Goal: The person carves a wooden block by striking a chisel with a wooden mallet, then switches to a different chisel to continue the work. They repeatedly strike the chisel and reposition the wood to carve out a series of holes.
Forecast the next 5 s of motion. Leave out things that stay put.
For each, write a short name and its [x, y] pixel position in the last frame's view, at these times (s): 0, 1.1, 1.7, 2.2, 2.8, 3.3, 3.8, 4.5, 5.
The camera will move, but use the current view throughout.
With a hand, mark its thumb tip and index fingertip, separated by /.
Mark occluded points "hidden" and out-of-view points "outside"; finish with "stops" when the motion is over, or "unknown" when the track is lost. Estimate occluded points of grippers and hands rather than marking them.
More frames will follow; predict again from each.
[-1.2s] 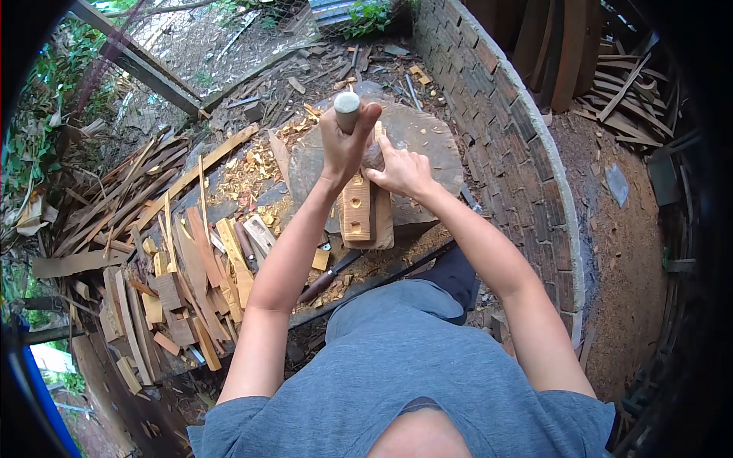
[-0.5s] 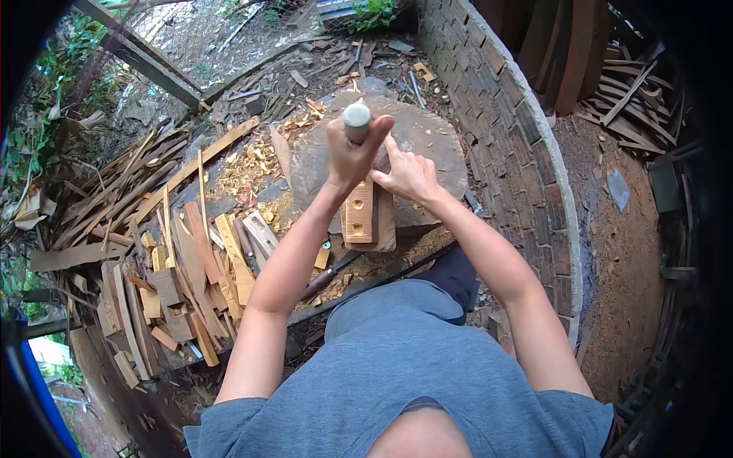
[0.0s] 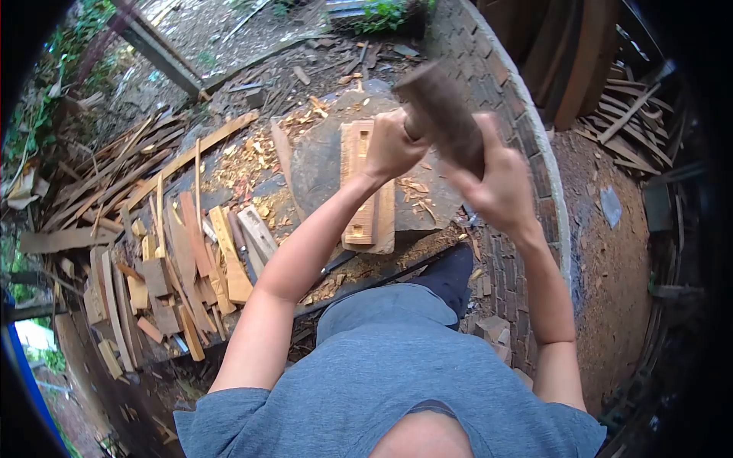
chisel with pale-topped wooden handle: [410, 128] [309, 118] [321, 113] [338, 116] [333, 111] [346, 113] [348, 109] [369, 113] [366, 113]
dark wooden block mallet: [447, 118] [417, 147] [371, 144] [398, 84] [412, 99] [414, 107] [414, 110] [409, 42] [385, 31]
left hand: [431, 128]/[423, 125] [331, 90]/[328, 107] [336, 87]/[339, 108] [355, 90]/[350, 103] [348, 94]/[344, 100] [365, 97]/[348, 99] [369, 96]/[353, 100] [386, 106]/[371, 102] [387, 103]/[369, 97]
right hand: [462, 152]/[481, 115] [416, 169]/[435, 141] [379, 171]/[394, 138] [394, 111]/[405, 87] [410, 135]/[423, 99] [413, 140]/[426, 107] [411, 144]/[428, 106] [410, 99]/[427, 57] [408, 90]/[417, 55]

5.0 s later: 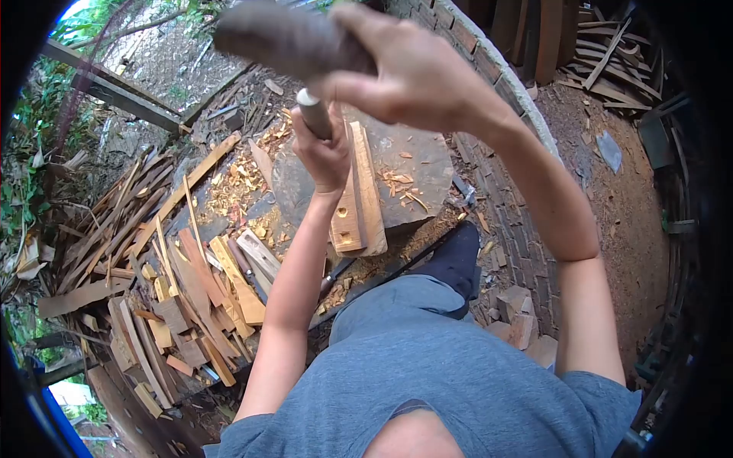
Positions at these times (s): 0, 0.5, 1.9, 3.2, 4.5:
chisel with pale-topped wooden handle: [320, 124] [306, 122] [297, 121] [311, 137] [321, 139]
dark wooden block mallet: [300, 41] [349, 115] [348, 148] [351, 149] [359, 154]
left hand: [338, 108]/[318, 106] [324, 103]/[310, 109] [314, 97]/[312, 117] [318, 129]/[331, 129] [344, 130]/[345, 139]
right hand: [339, 96]/[346, 53] [356, 139]/[371, 111] [358, 174]/[368, 132] stops

